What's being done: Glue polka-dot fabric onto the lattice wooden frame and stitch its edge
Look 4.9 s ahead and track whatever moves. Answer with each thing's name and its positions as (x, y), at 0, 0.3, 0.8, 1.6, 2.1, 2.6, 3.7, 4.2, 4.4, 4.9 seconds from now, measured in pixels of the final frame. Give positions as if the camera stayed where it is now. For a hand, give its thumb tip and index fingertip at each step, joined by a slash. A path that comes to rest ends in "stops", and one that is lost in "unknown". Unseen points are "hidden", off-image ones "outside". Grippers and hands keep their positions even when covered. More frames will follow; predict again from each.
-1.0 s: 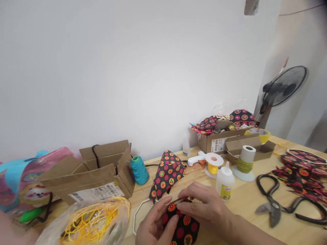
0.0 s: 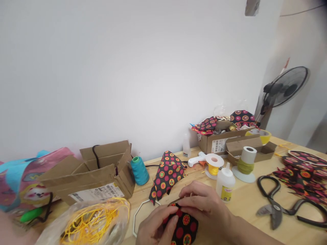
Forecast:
left hand: (176, 219)/(180, 211) (176, 216)/(175, 200) (174, 217)/(177, 203) (174, 218)/(174, 202) (176, 217)/(175, 204) (175, 217)/(174, 203) (174, 216)/(180, 205) (174, 216)/(180, 206) (173, 214)/(179, 207) (170, 209)/(173, 208)
right hand: (183, 207)/(177, 206) (183, 205)/(179, 206) (183, 204)/(181, 207) (184, 201)/(183, 208) (184, 203)/(181, 207) (184, 205)/(180, 209) (184, 203)/(179, 205) (178, 201)/(175, 205) (178, 203)/(176, 207) (177, 206)/(174, 212)

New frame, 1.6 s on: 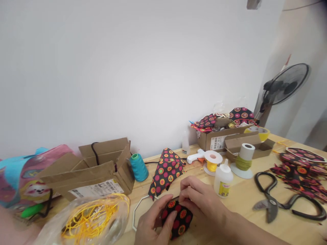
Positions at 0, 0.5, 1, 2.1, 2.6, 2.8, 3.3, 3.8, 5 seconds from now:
octagonal polka-dot fabric piece: (177, 217) (175, 215) (177, 218) (179, 220) (178, 218) (178, 217) (179, 223) (181, 226) (181, 223)
left hand: (173, 212)/(172, 197) (174, 212)/(173, 199) (173, 212)/(173, 198) (173, 211)/(179, 201) (172, 211)/(179, 201) (171, 209)/(177, 203) (168, 204)/(172, 204) (167, 206)/(169, 211) (169, 210)/(176, 211)
right hand: (183, 197)/(181, 203) (182, 198)/(180, 202) (182, 200)/(178, 204) (183, 198)/(178, 200) (177, 197)/(174, 201) (177, 198)/(174, 203) (176, 202)/(172, 207) (178, 207)/(174, 212) (175, 198)/(176, 208)

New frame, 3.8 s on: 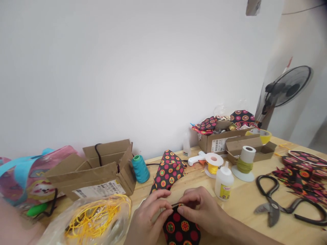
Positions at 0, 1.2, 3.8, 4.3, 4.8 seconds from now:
white spool of olive green thread: (246, 162) (246, 162) (246, 162) (246, 163) (233, 195)
right hand: (179, 208)/(175, 214) (176, 200)/(177, 209) (254, 149)/(250, 151) (243, 156)/(244, 156) (230, 193)/(228, 185)

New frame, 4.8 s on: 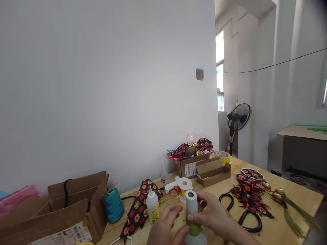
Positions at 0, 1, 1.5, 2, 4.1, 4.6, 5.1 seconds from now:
white spool of olive green thread: (193, 218) (194, 228) (202, 201) (199, 201) stops
black-handled scissors: (240, 221) (240, 221) (240, 221) (228, 223) hidden hidden (192, 237)
thin sewing needle: hidden (196, 206) (185, 232) outside (172, 244) (179, 234) (183, 238)
left hand: (184, 227)/(183, 211) (190, 198)/(192, 205) (162, 228)/(163, 231) (175, 244)/outside (171, 237)/(172, 237) (177, 233)/(179, 234) (180, 235)/(186, 240)
right hand: (190, 215)/(190, 209) outside/(183, 222) (201, 211)/(194, 194) (234, 218)/(222, 212) unknown

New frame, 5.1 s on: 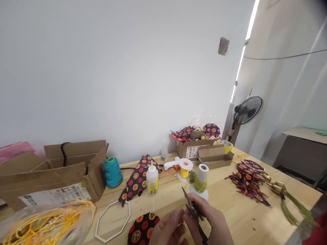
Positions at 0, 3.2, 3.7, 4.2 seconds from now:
black-handled scissors: (194, 212) hidden (198, 230) (198, 230)
thin sewing needle: (182, 211) (167, 199) (173, 210) (190, 194)
left hand: (180, 208)/(184, 212) (172, 201)/(170, 207) (175, 207)/(171, 211) (193, 194)/(191, 197)

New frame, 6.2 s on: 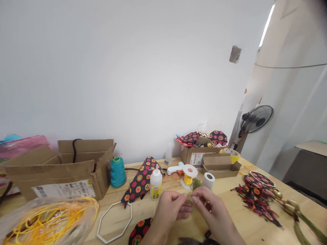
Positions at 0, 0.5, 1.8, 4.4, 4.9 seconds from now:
left hand: (191, 191)/(192, 202) (189, 193)/(192, 203) (191, 198)/(191, 198) (182, 200)/(184, 200) (182, 199)/(184, 200)
right hand: (193, 196)/(190, 200) (187, 202)/(183, 200) (188, 202)/(183, 200) unknown

